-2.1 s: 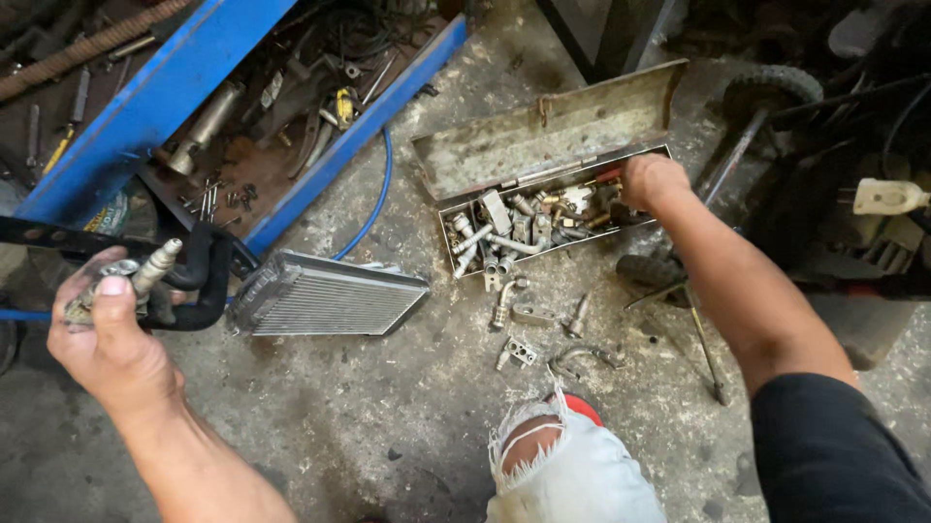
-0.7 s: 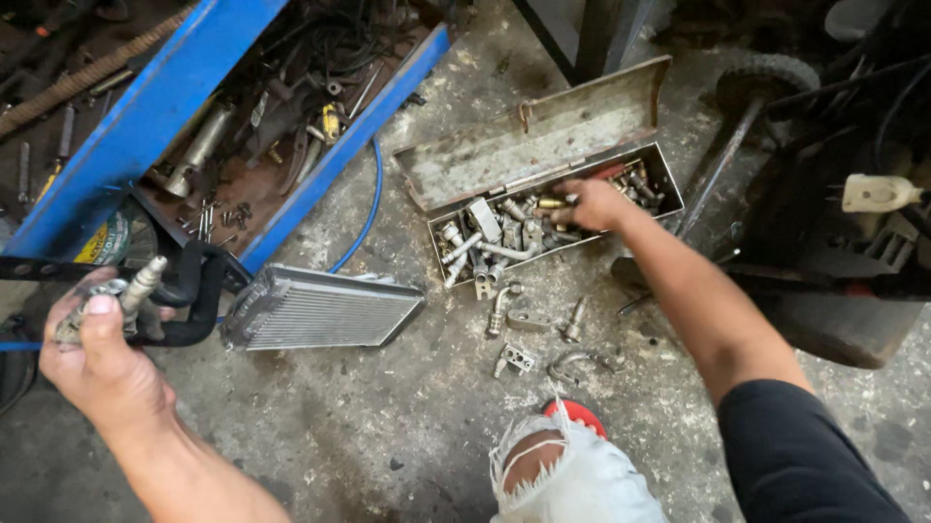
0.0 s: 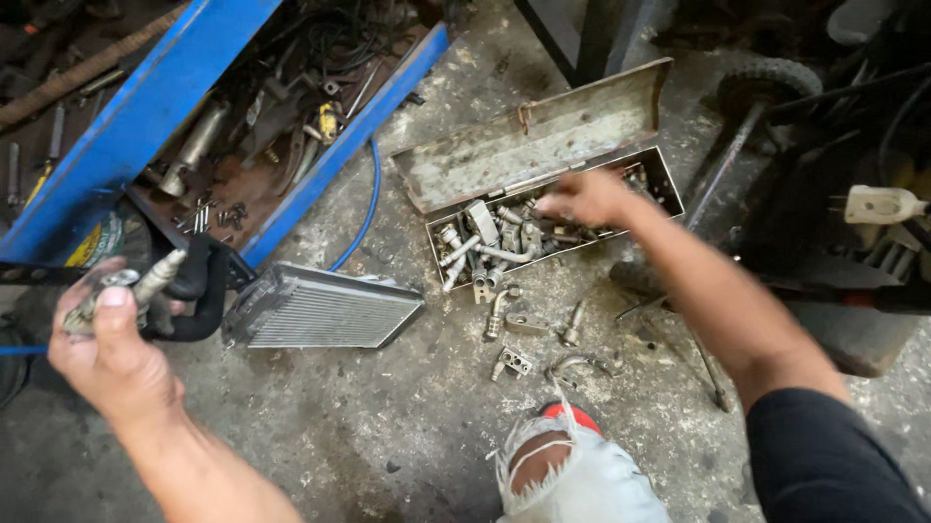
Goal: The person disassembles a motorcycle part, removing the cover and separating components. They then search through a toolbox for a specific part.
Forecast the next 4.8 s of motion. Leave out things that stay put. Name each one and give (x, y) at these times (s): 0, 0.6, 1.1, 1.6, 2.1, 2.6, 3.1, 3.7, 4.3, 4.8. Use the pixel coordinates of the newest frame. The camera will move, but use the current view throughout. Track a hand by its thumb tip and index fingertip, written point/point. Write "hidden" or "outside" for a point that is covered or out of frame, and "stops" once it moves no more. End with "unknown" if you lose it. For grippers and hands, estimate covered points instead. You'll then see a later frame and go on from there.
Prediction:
silver hose fitting with flange: (134, 291) (129, 295) (156, 285) (144, 296) (134, 306) (163, 290) (149, 290) (183, 276) (166, 291) (161, 294)
pipe fitting with rectangular end block: hidden hidden hidden hidden hidden hidden hidden (520, 285) (617, 381) (655, 383)
left hand: (119, 294)/(119, 269) (107, 301)/(109, 277) (135, 286)/(132, 260) (123, 299)/(120, 276) (111, 308)/(111, 279) (142, 290)/(142, 268) (129, 294)/(129, 266) (160, 280)/(158, 256) (146, 301)/(138, 268) (137, 299)/(133, 268)
right hand: (538, 208)/(558, 185) (638, 167)/(644, 149) (537, 264)/(522, 245) (492, 256)/(493, 242) (607, 210)/(606, 186) (557, 224)/(556, 220) (588, 207)/(589, 215) (498, 296)/(498, 265) (602, 385)/(604, 364) (492, 255)/(507, 240)

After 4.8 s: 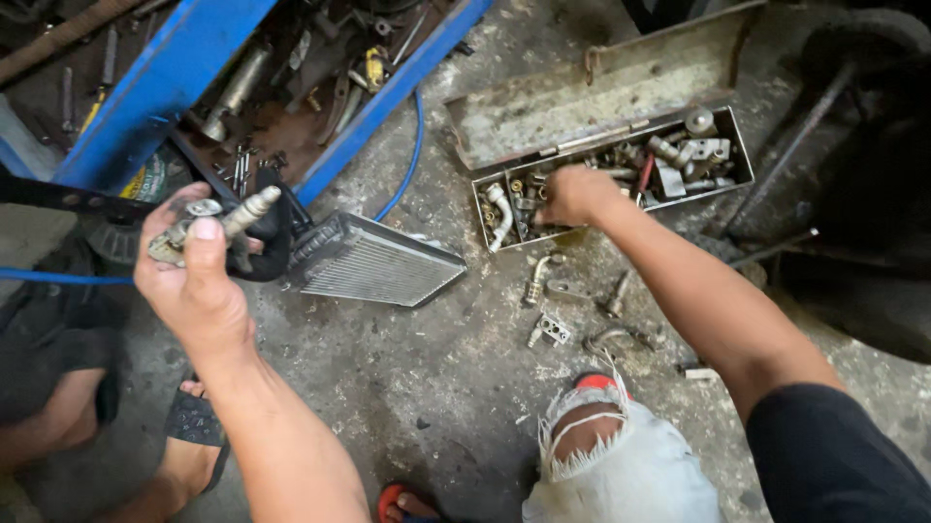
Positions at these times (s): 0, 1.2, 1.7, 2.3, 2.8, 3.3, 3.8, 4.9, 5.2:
finned evaporator core with black pipes: (371, 261) (362, 234) (362, 233) (362, 238) (358, 257) (360, 259) (362, 257) stops
silver hose fitting with flange: (224, 224) (218, 216) (206, 222) (190, 233) (179, 250) (185, 242) (178, 239) (189, 230) (188, 226)
bent silver pipe fitting: hidden hidden hidden hidden (681, 165) (488, 299) stops
aluminium block fitting: (671, 180) (671, 180) (671, 180) (671, 180) (671, 180) (670, 171) (564, 279) (533, 319) (533, 319)
aluminium expansion valve block: (706, 150) (706, 150) hidden hidden hidden hidden hidden (689, 154) (656, 201)
left hand: (204, 225)/(196, 196) (199, 215)/(196, 190) (189, 223)/(187, 197) (181, 236)/(176, 208) (166, 268)/(170, 244) (168, 259)/(178, 239) (165, 257)/(168, 225) (173, 239)/(173, 211) (170, 236)/(171, 211)
right hand: (540, 217)/(556, 202) (572, 169)/(619, 166) (573, 152)/(599, 166) (622, 124)/(607, 119) (678, 164)/(701, 168) (659, 168)/(702, 145) (592, 238)/(622, 209) (653, 163)/(685, 129) (666, 162)/(687, 131)

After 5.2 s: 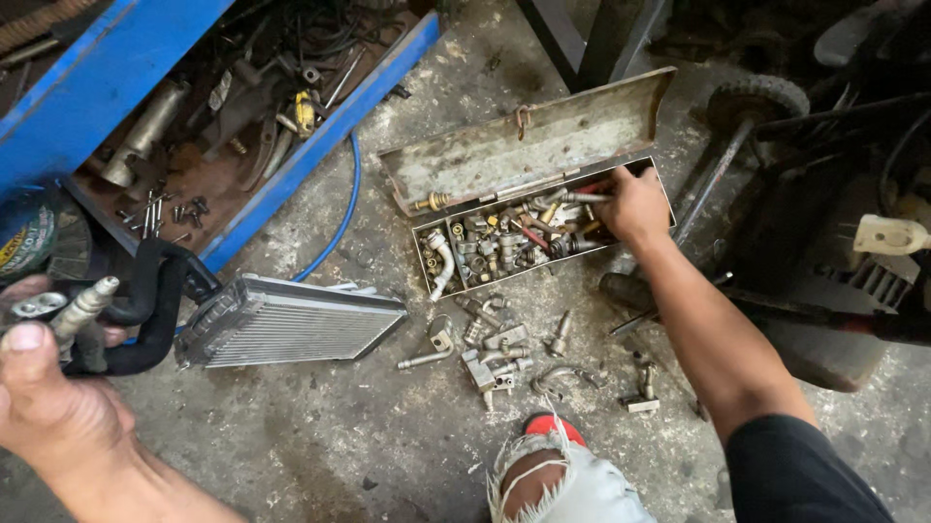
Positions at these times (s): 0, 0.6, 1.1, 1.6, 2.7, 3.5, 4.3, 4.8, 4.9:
silver hose fitting with flange: (64, 320) (74, 319) (76, 325) (83, 308) (55, 322) (56, 319) (53, 322) (28, 324) (33, 324)
aluminium expansion valve block: (591, 242) (539, 328) stops
left hand: (37, 339)/(42, 301) (46, 341)/(48, 306) (58, 344)/(54, 303) (56, 325)/(55, 285) (28, 375)/(81, 343) (36, 351)/(52, 313) (31, 345)/(48, 304) (17, 366)/(26, 331) (23, 363)/(31, 329)
right hand: (597, 206)/(614, 177) (591, 217)/(618, 180) (636, 165)/(640, 172) (581, 216)/(611, 210) (604, 192)/(622, 169) (608, 233)/(606, 199) (597, 256)/(587, 243) (617, 244)/(628, 233) (607, 229)/(611, 213)

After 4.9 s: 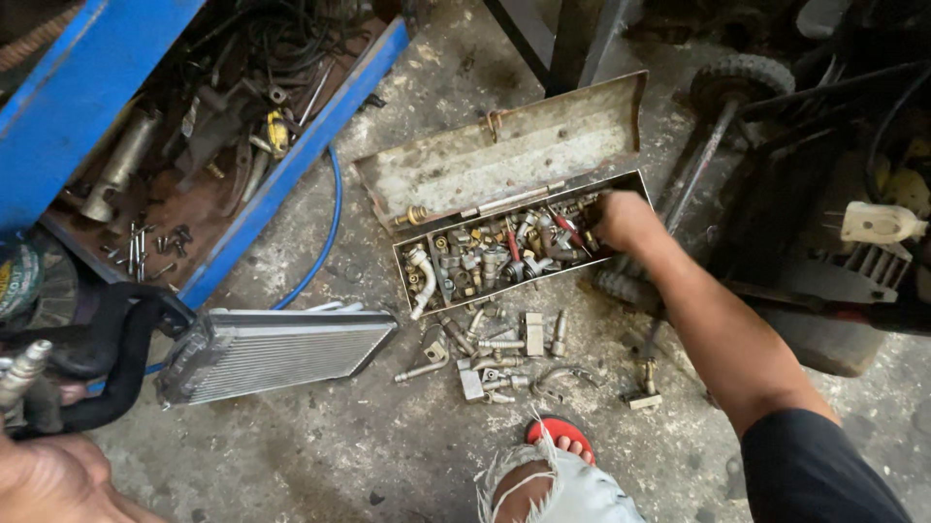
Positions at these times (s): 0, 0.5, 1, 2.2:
silver hose fitting with flange: (15, 378) (27, 365) (30, 392) (59, 371)
left hand: (6, 419)/(13, 382) (4, 400)/(13, 359) (0, 423)/(10, 380) (29, 390)/(31, 342)
right hand: (596, 227)/(599, 210) (603, 240)/(602, 207) (612, 229)/(617, 213) (551, 255)/(567, 217)

